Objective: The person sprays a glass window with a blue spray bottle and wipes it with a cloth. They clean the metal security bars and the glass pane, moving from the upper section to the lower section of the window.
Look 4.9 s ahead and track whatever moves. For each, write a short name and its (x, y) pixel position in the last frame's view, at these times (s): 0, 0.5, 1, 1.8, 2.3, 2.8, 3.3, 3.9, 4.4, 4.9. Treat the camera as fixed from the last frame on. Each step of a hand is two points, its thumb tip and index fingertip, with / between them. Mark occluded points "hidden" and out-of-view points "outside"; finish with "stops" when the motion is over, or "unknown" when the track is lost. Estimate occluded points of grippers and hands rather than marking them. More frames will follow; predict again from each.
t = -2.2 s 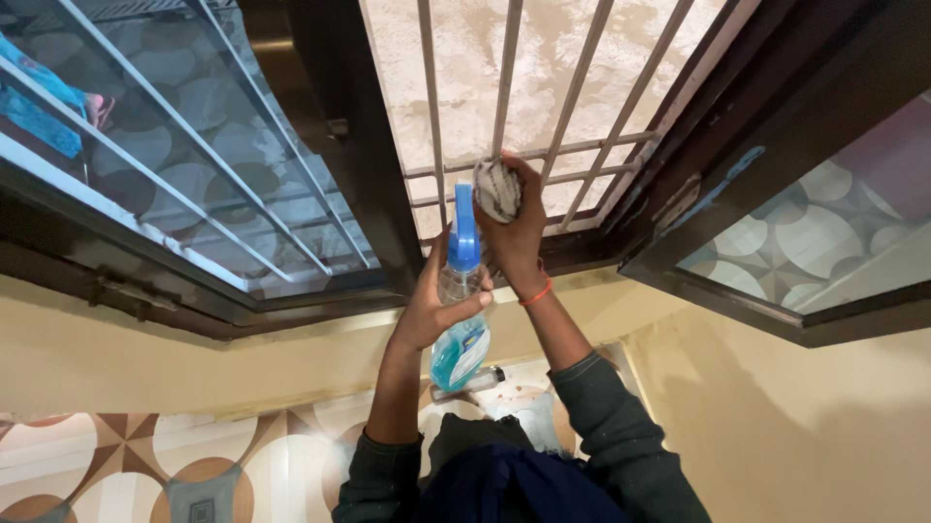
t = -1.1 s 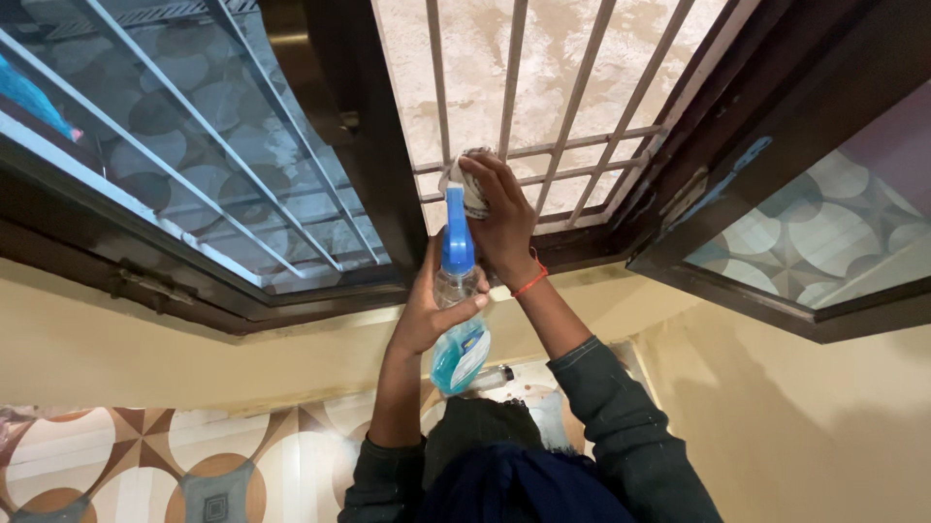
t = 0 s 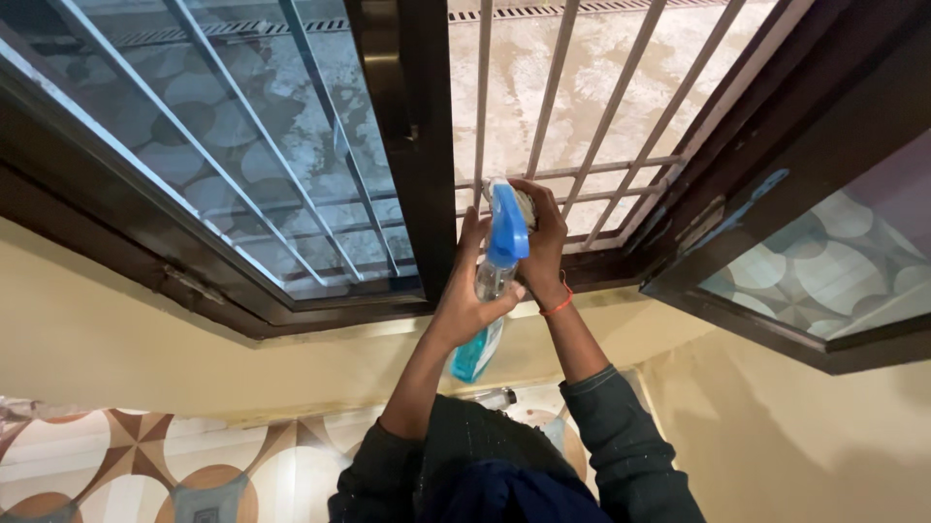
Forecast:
blue spray bottle: (492, 288) (503, 281) (501, 316) (502, 384) (488, 427) (472, 374) (520, 258) (516, 218) (521, 205) (519, 153)
striped grey-white cloth: (521, 206) (515, 200) (509, 207) (514, 227) (526, 223) (539, 217) (555, 175) (565, 152) (564, 153) (560, 168)
dark-framed glass window panel with handle: (255, 145) (306, 151) (312, 169) (297, 219) (260, 253) (175, 303) (159, 271) stops
left hand: (518, 290)/(488, 213) (526, 277)/(480, 218) (525, 308)/(472, 250) (522, 372)/(463, 320) (505, 405)/(431, 369) (495, 358)/(427, 322) (544, 274)/(490, 183) (546, 224)/(530, 144) (548, 207)/(538, 136) (554, 163)/(532, 67)
right hand: (501, 212)/(513, 181) (502, 213)/(513, 180) (498, 220)/(510, 185) (504, 222)/(517, 189) (516, 209)/(530, 182) (528, 204)/(544, 178) (545, 181)/(568, 142) (551, 159)/(574, 124) stops

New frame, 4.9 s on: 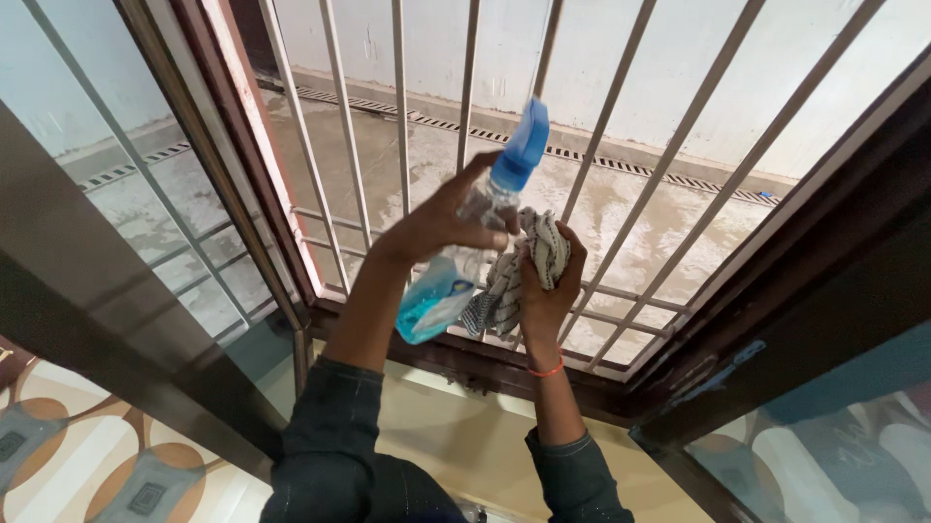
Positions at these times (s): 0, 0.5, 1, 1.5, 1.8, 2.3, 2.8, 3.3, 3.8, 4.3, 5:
blue spray bottle: (474, 230) (483, 155) (477, 196) (477, 228) (480, 259) (470, 281) (468, 275) (459, 293) (457, 316) (457, 318) (466, 317)
striped grey-white cloth: (532, 261) (538, 261) (556, 202) (559, 135) (572, 114) (554, 162) (557, 141) (565, 140) (553, 188) (566, 155) (555, 224)
left hand: (502, 247)/(512, 153) (518, 161)/(531, 62) (508, 202)/(511, 98) (506, 231)/(496, 135) (509, 272)/(504, 172) (496, 292)/(491, 198) (496, 287)/(483, 192) (492, 308)/(478, 217) (488, 323)/(483, 239) (490, 324)/(473, 234) (500, 330)/(480, 239)
right hand: (525, 253)/(557, 225) (533, 250)/(563, 225) (541, 195)/(581, 168) (547, 141)/(591, 91) (545, 105)/(598, 69) (533, 160)/(574, 127) (535, 118)/(578, 81) (543, 124)/(589, 98) (529, 173)/(551, 161) (542, 140)/(563, 127) (531, 214)/(542, 204)

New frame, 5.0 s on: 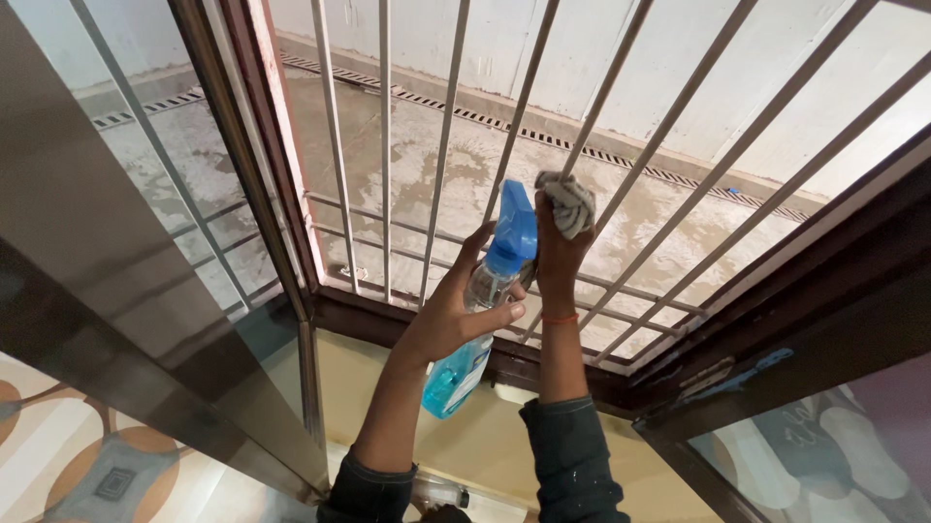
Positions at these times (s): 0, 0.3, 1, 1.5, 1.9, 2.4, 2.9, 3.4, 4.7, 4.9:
blue spray bottle: (483, 301) (480, 299) (479, 305) (477, 306) (475, 304) (473, 302) (472, 303) (472, 304) (466, 311) (466, 313)
striped grey-white cloth: (564, 206) (555, 224) (593, 166) (645, 89) (640, 93) (624, 115) (618, 126) (596, 147) (551, 238) (548, 239)
left hand: (518, 315)/(497, 220) (514, 312)/(493, 218) (512, 315)/(488, 223) (510, 315)/(487, 221) (507, 312)/(482, 223) (502, 313)/(478, 224) (502, 314)/(478, 225) stops
right hand: (540, 196)/(551, 186) (533, 217)/(543, 205) (572, 149)/(591, 132) (631, 57)/(649, 47) (624, 66)/(642, 54) (608, 89)/(628, 76) (599, 105)/(619, 89) (574, 129)/(595, 113) (531, 225)/(542, 216) (528, 228)/(545, 218)

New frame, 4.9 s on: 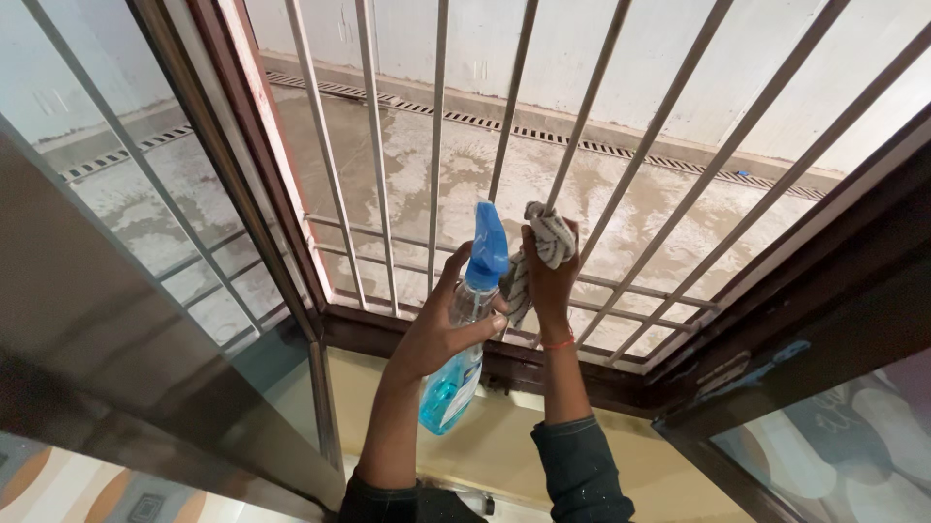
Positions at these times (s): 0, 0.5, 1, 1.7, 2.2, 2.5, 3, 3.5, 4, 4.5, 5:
striped grey-white cloth: (545, 241) (545, 245) (629, 77) (590, 122) (630, 59) (635, 59) (611, 112) (579, 169) (556, 216) (549, 236) (539, 259)
left hand: (499, 323)/(474, 239) (501, 325)/(475, 239) (502, 331)/(478, 244) (510, 329)/(486, 241) (507, 331)/(483, 243) (508, 331)/(482, 242) (506, 330)/(481, 241) (505, 334)/(483, 245) (506, 337)/(483, 247) (508, 340)/(485, 248) (504, 343)/(482, 261)
right hand: (525, 232)/(541, 220) (527, 236)/(566, 216) (604, 50)/(671, 30) (547, 120)/(658, 80) (608, 28)/(653, 0) (619, 20)/(642, 7) (592, 87)/(617, 70) (560, 150)/(586, 134) (538, 201)/(556, 187) (531, 225)/(549, 213) (524, 253)/(546, 238)

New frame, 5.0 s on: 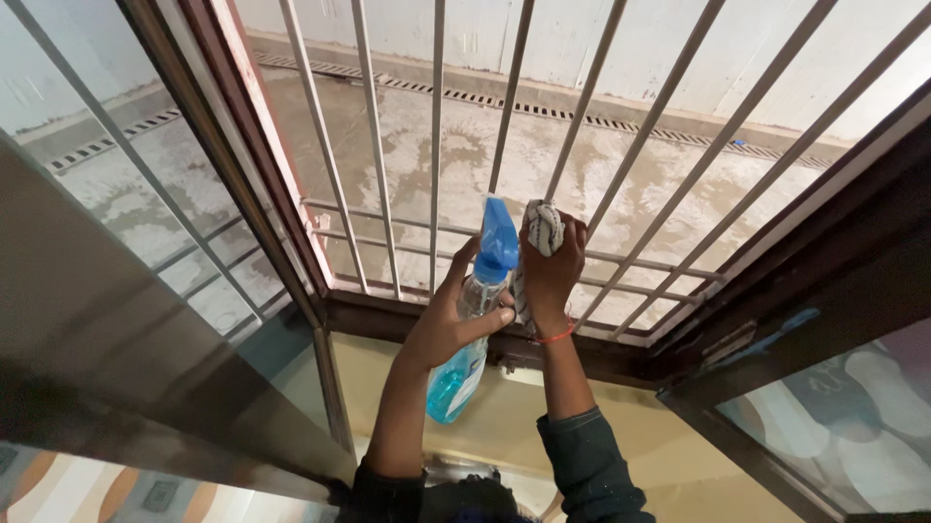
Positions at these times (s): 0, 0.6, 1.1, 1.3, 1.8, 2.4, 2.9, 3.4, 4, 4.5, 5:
blue spray bottle: (474, 312) (476, 308) (480, 311) (479, 316) (476, 317) (473, 320) (469, 322) (459, 327) (457, 333) (434, 355) (392, 376)
striped grey-white cloth: (541, 232) (577, 257) (558, 258) (549, 269) (547, 259) (532, 271) (539, 265) (516, 243) (549, 183) (528, 244) (533, 247)
dark-framed glass window panel with handle: (143, 254) (143, 254) (143, 254) (143, 254) (143, 254) (143, 254) (143, 254) (143, 254) (143, 254) (141, 239) (124, 232)
left hand: (507, 316)/(484, 235) (510, 315)/(479, 234) (513, 320)/(484, 241) (510, 324)/(482, 246) (508, 327)/(479, 248) (504, 329)/(477, 253) (502, 328)/(473, 252) (491, 333)/(464, 259) (488, 338)/(467, 264) (466, 363)/(449, 287) (425, 389)/(434, 315)
right hand: (526, 226)/(548, 211) (558, 242)/(605, 233) (547, 261)/(570, 232) (539, 274)/(560, 253) (534, 259)/(554, 238) (518, 274)/(536, 248) (507, 260)/(513, 232) (504, 245)/(525, 219) (531, 165)/(562, 150) (518, 239)/(540, 221) (521, 238)/(543, 223)

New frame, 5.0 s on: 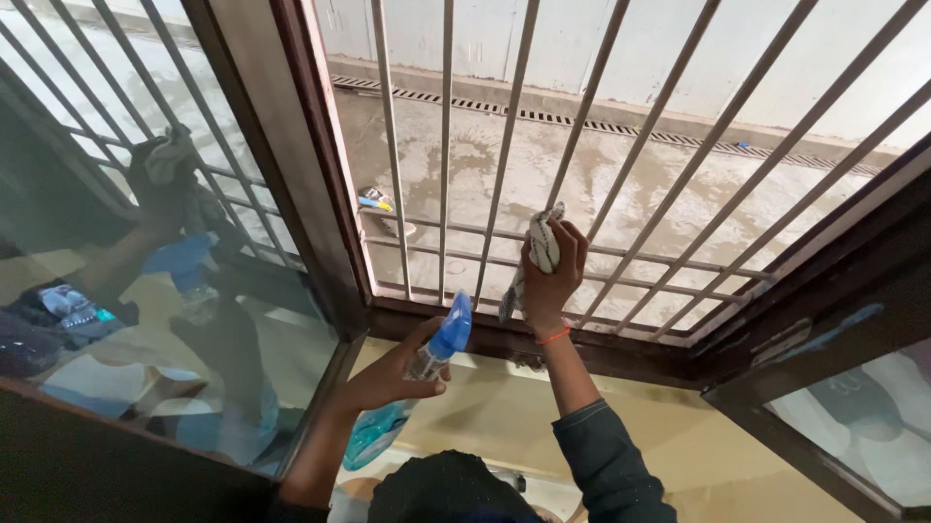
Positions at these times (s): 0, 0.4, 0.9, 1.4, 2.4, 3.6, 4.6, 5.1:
blue spray bottle: (413, 381) (458, 342) (455, 323) (458, 328) (428, 360) (268, 515) outside outside
striped grey-white cloth: (541, 245) (548, 213) (598, 23) (545, 148) (512, 109) (232, 302) (231, 394) (235, 408)
dark-framed glass window panel with handle: (160, 254) (130, 270) stops
left hand: (446, 391)/(449, 319) (489, 353)/(478, 276) (493, 334)/(466, 248) (492, 334)/(466, 255) (467, 366)/(428, 284) (312, 500)/(225, 433) outside/(273, 449) outside/(329, 491)
right hand: (529, 238)/(550, 222) (536, 201)/(559, 184) outside (527, 131)/(558, 108) (496, 92)/(521, 62) (213, 313)/(206, 273) (218, 415)/(208, 381) (221, 427)/(206, 394)

